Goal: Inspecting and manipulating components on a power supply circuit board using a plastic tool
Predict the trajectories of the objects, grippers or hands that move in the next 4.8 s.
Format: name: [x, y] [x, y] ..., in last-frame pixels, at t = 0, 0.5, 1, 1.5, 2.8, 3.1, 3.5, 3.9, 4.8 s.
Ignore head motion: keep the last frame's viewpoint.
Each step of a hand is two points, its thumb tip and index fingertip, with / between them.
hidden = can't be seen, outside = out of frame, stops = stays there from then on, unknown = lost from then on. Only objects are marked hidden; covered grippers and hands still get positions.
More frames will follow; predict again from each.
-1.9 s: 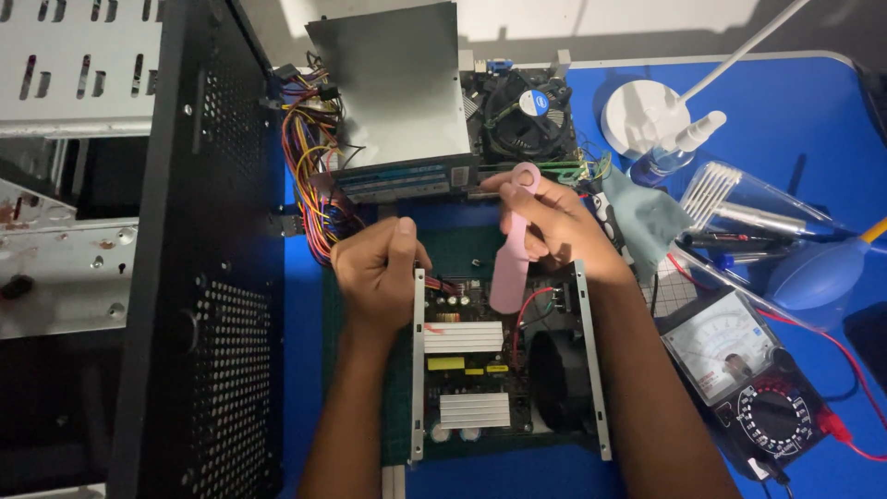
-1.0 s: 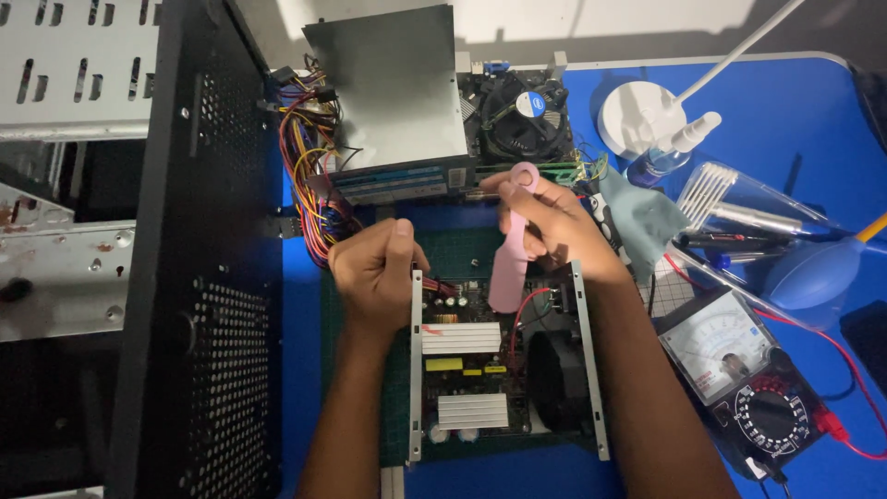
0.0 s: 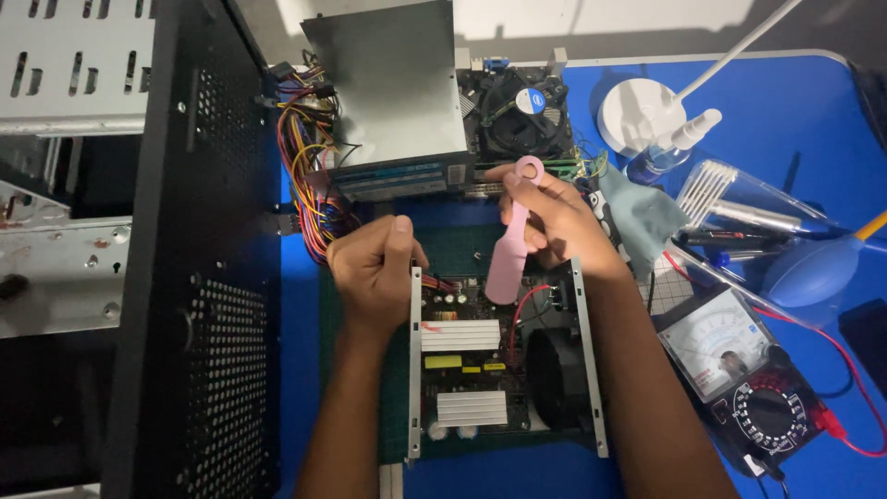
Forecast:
right hand: [513, 176]/[492, 168] [510, 180]/[489, 173] [506, 184]/[485, 177] [503, 191]/[482, 186] [503, 189]/[484, 188] [510, 181]/[488, 175] [513, 178]/[495, 172] [514, 180]/[491, 178] [510, 180]/[487, 181]

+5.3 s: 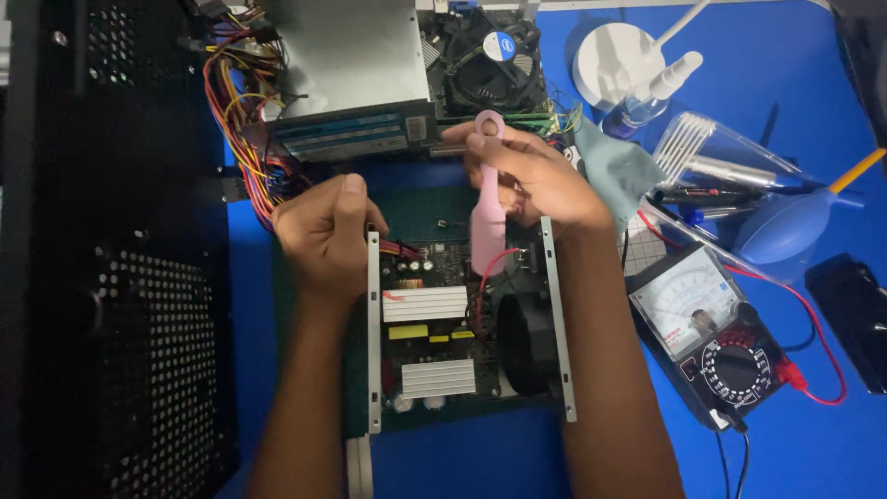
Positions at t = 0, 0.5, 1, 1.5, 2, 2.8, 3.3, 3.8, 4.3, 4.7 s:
right hand: [473, 140]/[445, 139] [472, 148]/[450, 148] [473, 146]/[458, 155] [471, 144]/[458, 156] [474, 141]/[458, 145] [465, 151]/[455, 162] [474, 139]/[457, 148] [469, 141]/[463, 151] [458, 154]/[443, 159] [490, 128]/[462, 138]

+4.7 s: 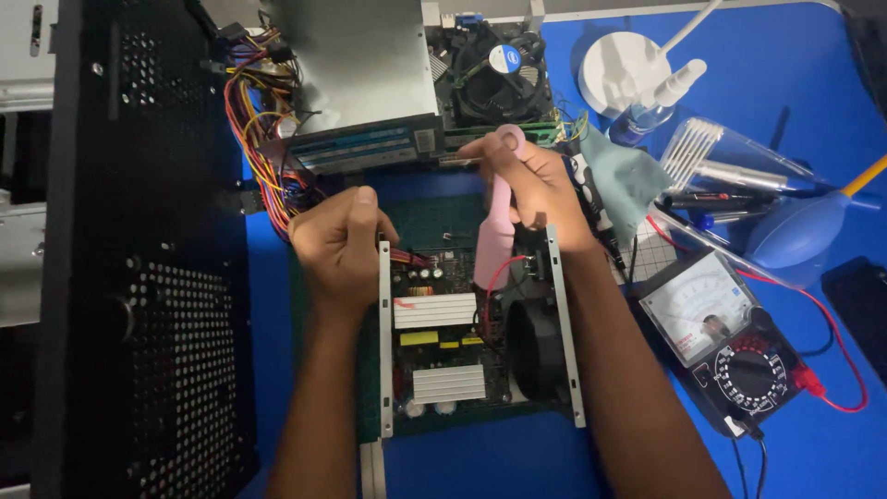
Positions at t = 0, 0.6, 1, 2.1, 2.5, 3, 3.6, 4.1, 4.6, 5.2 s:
pink plastic brush: [498, 216] [493, 215] [490, 217] [486, 220] [486, 215] [492, 207] [477, 203] [481, 211] [474, 204] [475, 207]
right hand: [494, 140]/[467, 150] [483, 140]/[458, 154] [480, 143]/[470, 178] [471, 154]/[464, 185] [471, 151]/[457, 152] [490, 139]/[477, 136] [474, 136]/[481, 163] [473, 143]/[471, 163] [475, 137]/[473, 154] [470, 140]/[484, 168]

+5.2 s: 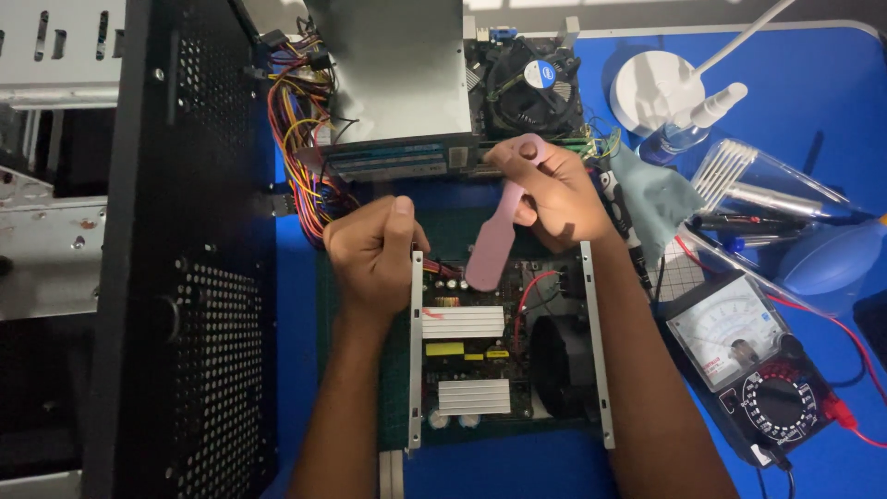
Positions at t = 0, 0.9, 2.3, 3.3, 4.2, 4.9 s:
pink plastic brush: [502, 219] [502, 220] [500, 227] [484, 237] stops
right hand: [500, 153]/[513, 182] [498, 149]/[508, 182] [498, 156]/[500, 180] [487, 172]/[500, 202] [485, 165]/[497, 201] [486, 162]/[496, 197]

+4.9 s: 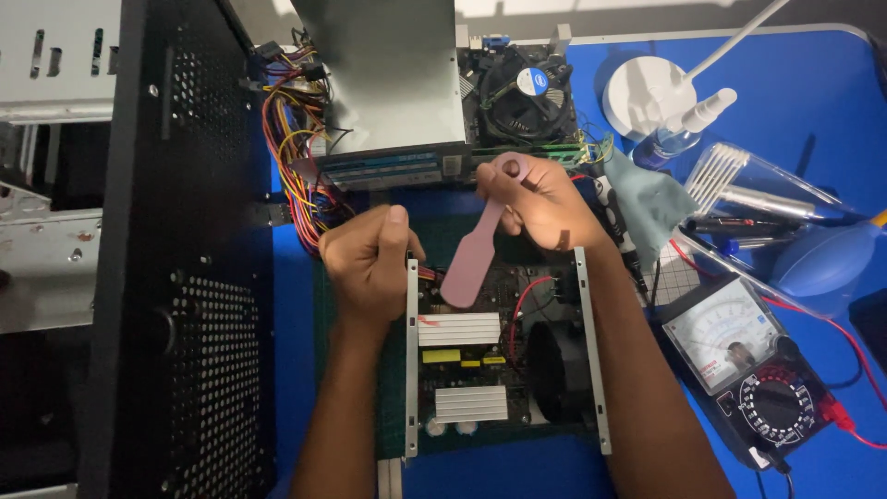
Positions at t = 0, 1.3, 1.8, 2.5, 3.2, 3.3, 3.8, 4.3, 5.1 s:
right hand: [482, 168]/[492, 202] [480, 175]/[491, 204] [485, 167]/[495, 196] [496, 155]/[496, 183] [482, 169]/[490, 206] [485, 169]/[493, 203] [483, 171]/[495, 201] [483, 172]/[496, 202] [476, 186]/[493, 220]

